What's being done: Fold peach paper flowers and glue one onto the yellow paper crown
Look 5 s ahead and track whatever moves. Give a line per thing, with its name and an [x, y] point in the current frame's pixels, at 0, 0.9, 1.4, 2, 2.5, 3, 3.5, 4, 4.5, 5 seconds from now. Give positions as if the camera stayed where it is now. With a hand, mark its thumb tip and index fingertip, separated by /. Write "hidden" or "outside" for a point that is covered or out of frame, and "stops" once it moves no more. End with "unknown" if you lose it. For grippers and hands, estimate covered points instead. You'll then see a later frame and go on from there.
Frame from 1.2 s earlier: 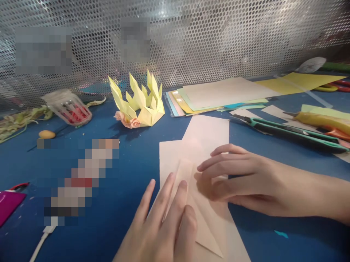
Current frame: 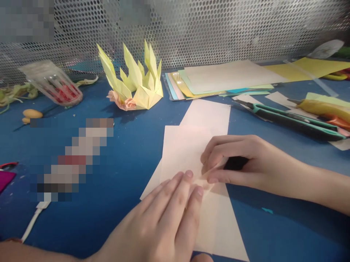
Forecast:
small folded peach paper: [201, 182] [194, 180] [192, 180] [193, 178] [192, 177] [192, 175] [193, 174] [193, 173] [196, 174] [197, 173]
left hand: [207, 246]/[202, 189] [189, 231]/[200, 200] unknown
right hand: [205, 180]/[210, 181] [201, 171]/[211, 177] [199, 173]/[207, 177] [200, 172]/[208, 175] [200, 169]/[208, 169] [198, 167]/[208, 168] [205, 159]/[222, 164] [201, 169]/[216, 173] [195, 175]/[219, 173] [203, 167]/[225, 172]

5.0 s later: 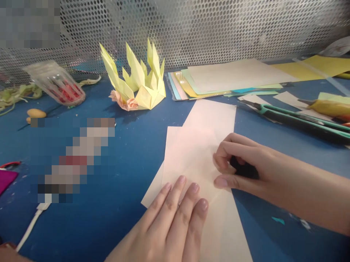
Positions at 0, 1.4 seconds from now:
small folded peach paper: [201, 178] [206, 194]
left hand: [193, 241]/[205, 201] [198, 242]/[205, 224]
right hand: [207, 172]/[231, 178] [226, 160]/[212, 179]

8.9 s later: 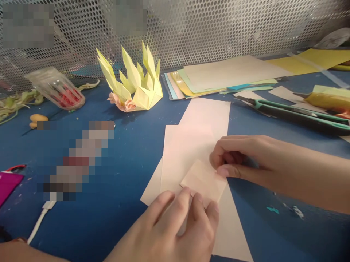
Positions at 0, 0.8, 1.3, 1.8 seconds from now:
small folded peach paper: [203, 183] [203, 183] [200, 170] [195, 171]
right hand: [215, 164]/[225, 175] [205, 185]/[218, 174] [206, 171]/[208, 161] [207, 181]/[199, 171]

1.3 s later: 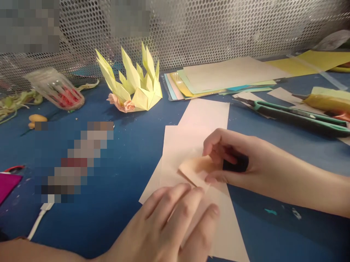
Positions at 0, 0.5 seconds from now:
left hand: [194, 228]/[207, 207] [195, 237]/[207, 219]
right hand: [204, 173]/[206, 162] [204, 183]/[197, 172]

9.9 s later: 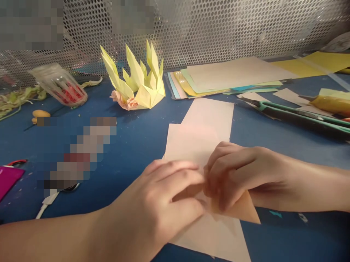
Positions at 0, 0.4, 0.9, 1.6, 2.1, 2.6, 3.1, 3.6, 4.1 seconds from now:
small folded peach paper: [227, 200] [228, 205] [215, 196] [213, 192] [215, 193] [218, 191] [219, 190] [217, 189] [216, 185]
left hand: [202, 199]/[212, 207] [191, 212]/[195, 217] [195, 212]/[202, 215] [194, 216]/[205, 220] [201, 217]/[209, 217] [195, 217]/[219, 204] [179, 210]/[220, 203] [181, 210]/[216, 203] [180, 211]/[214, 200]
right hand: [225, 211]/[223, 226] [227, 222]/[240, 236] [211, 217]/[210, 193] [208, 182]/[223, 184] [208, 173]/[222, 183] [211, 166]/[217, 178] [209, 169]/[218, 172] [212, 158]/[221, 164] [207, 159]/[212, 162]

